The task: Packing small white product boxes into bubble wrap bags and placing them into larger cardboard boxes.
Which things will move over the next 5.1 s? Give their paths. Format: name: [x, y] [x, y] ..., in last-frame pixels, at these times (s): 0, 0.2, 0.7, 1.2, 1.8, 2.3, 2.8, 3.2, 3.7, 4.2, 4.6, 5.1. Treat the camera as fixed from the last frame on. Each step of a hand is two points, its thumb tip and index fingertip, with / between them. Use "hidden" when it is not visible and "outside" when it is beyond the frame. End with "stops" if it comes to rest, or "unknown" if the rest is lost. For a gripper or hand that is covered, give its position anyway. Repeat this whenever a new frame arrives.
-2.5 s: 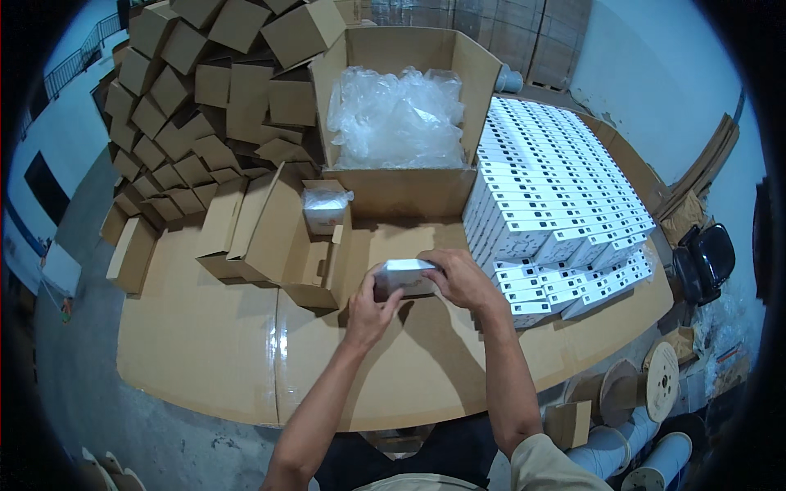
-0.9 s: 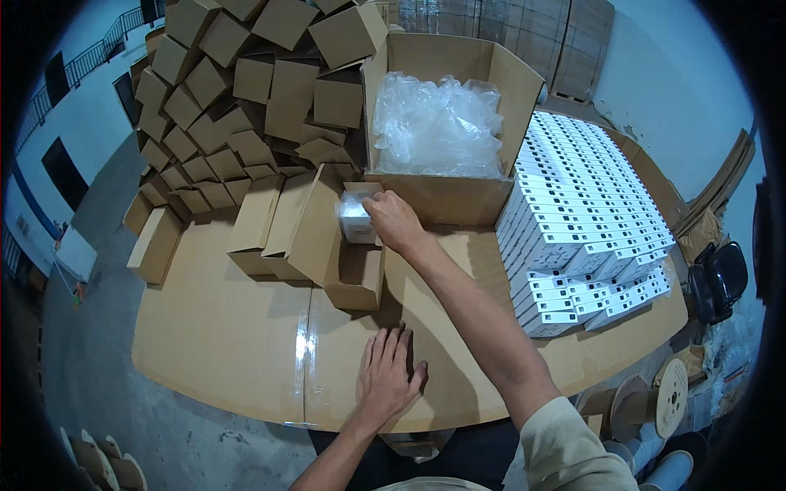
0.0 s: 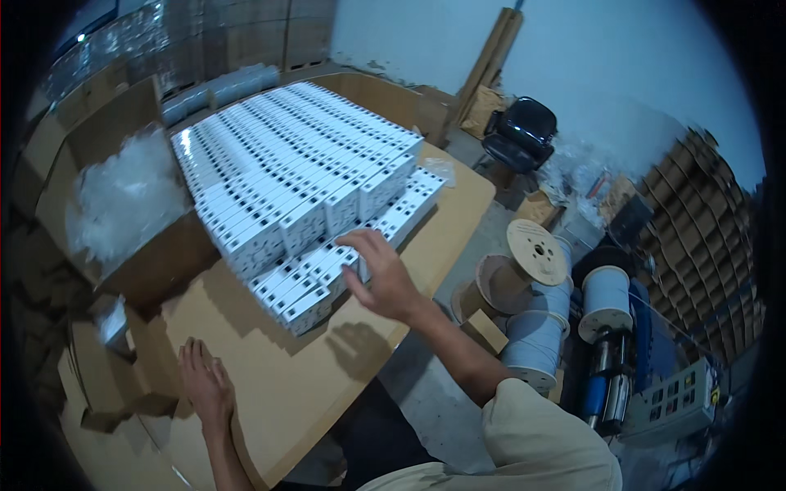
white product box with red logo: hidden hidden [448, 193] [446, 214] [356, 308] [201, 340] [185, 316] [194, 315] [188, 317] stops
clear bubble wrap bag: hidden hidden hidden hidden hidden hidden hidden hidden hidden hidden [92, 184] [77, 141]
left hand: [215, 365]/[200, 345] [208, 336]/[196, 318] [201, 338]/[191, 321] [200, 341]/[192, 323] [211, 341]/[204, 328] [189, 331]/[202, 331] [191, 330]/[171, 312] [194, 334]/[179, 317] [178, 328]/[159, 310] [122, 200]/[114, 193] [100, 180]/[97, 182] [64, 159]/[63, 167]
right hand: [345, 274]/[338, 248] [428, 220]/[428, 200] [441, 211]/[440, 187] [459, 220]/[454, 207] [385, 306]/[370, 289] [225, 340]/[206, 323] [216, 312]/[217, 298] [223, 314]/[221, 295] [240, 312]/[230, 290] stops

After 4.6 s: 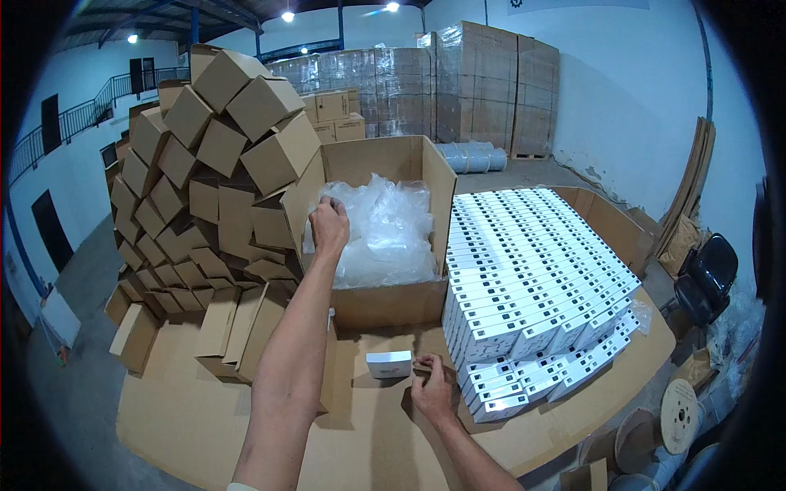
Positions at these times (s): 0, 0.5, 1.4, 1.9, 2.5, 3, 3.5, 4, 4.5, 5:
clear bubble wrap bag: [332, 203] [337, 163] [401, 413] [394, 414] [394, 409] [385, 408] [380, 396] [393, 409] [387, 410] [388, 398]
left hand: [342, 205]/[338, 204] [318, 172]/[312, 176] [379, 396]/[381, 395] [364, 387]/[370, 398] [358, 382]/[367, 395] [352, 382]/[367, 387] [352, 387]/[359, 382] [374, 391]/[378, 395] [362, 385]/[371, 386] [370, 389]/[373, 393]
right hand: [422, 377]/[426, 357] [422, 377]/[424, 359] [417, 391]/[412, 388] [418, 378]/[415, 392] [407, 383]/[407, 389] [400, 403]/[402, 376] [407, 389]/[412, 399] [413, 379]/[405, 380] [409, 381]/[408, 388] [412, 380]/[414, 389]

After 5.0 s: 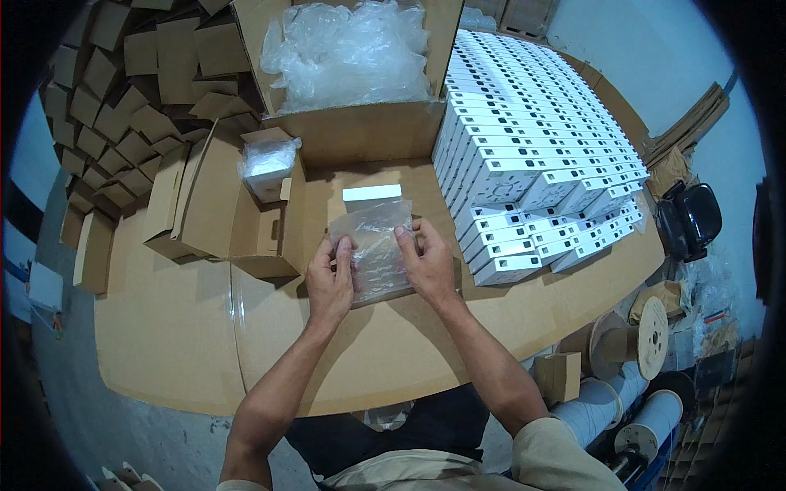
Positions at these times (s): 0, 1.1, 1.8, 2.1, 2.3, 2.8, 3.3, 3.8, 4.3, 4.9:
white product box with red logo: [372, 201] [372, 201] [372, 201] [372, 201] [372, 201] [372, 201] [372, 201] [372, 201] [372, 201] [380, 185]
clear bubble wrap bag: [373, 252] [383, 265] [378, 267] [378, 268] [380, 268] [376, 272] [383, 268] [380, 260] [377, 255] [373, 254]
left hand: [351, 240]/[354, 246] [388, 266]/[372, 255] [381, 264]/[367, 259] [382, 266]/[370, 258] [385, 268]/[371, 255] [388, 274]/[363, 257] [392, 284]/[367, 252] [389, 282]/[368, 248] [383, 278]/[362, 247] [380, 277]/[360, 247]
right hand: [403, 228]/[404, 239] [408, 232]/[412, 219] [413, 243]/[415, 237] [406, 248]/[409, 239] [406, 245]/[407, 229] [383, 247]/[385, 242] [378, 242]/[373, 239] [391, 226]/[387, 222] [425, 192]/[407, 177] [402, 195]/[408, 177]

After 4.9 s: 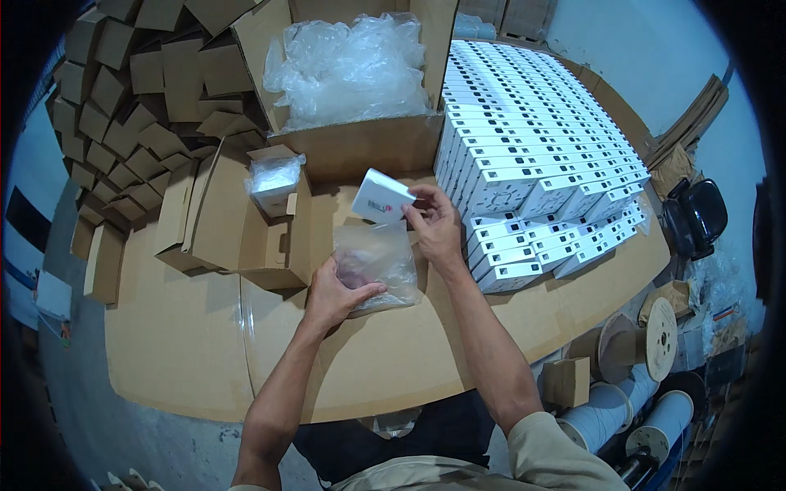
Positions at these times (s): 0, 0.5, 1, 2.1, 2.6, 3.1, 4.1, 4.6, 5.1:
white product box with red logo: [382, 199] [384, 191] [381, 216] [371, 238] [371, 256] [378, 252] [382, 262] stops
clear bubble wrap bag: [377, 265] [378, 265] [379, 268] [373, 258] [368, 250] [376, 247] [382, 260] stops
left hand: [384, 287]/[364, 259] [385, 288]/[365, 257] [383, 285]/[364, 258] [351, 243]/[352, 237] [351, 239]/[349, 234] [343, 238]/[354, 232] [367, 251]/[357, 257] [357, 244]/[347, 247] [359, 247]/[340, 228]
right hand: [404, 208]/[409, 190] [415, 200]/[419, 195] [413, 207]/[418, 202] [385, 231]/[380, 232] [387, 218]/[373, 227] [402, 215]/[380, 218] [401, 252]/[409, 254] [405, 249]/[398, 231] [401, 260]/[392, 243]

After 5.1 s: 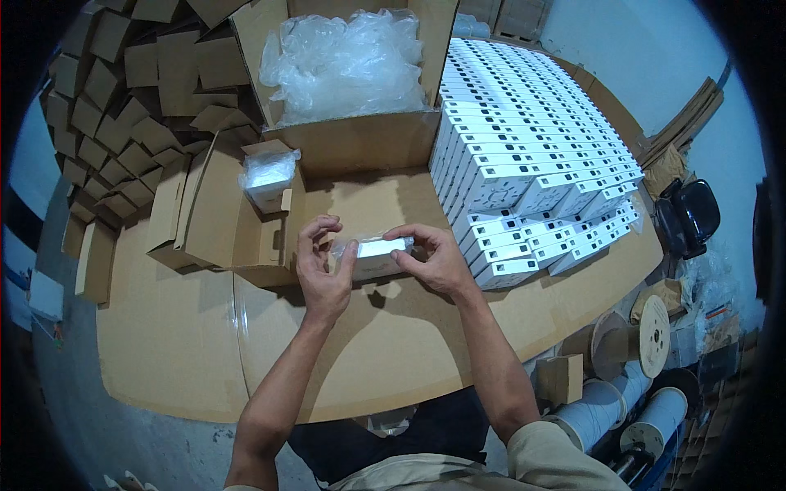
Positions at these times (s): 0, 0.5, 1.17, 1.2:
left hand: [355, 244]/[335, 224] [372, 256]/[364, 238] [370, 263]/[352, 233] [369, 266]/[348, 234]

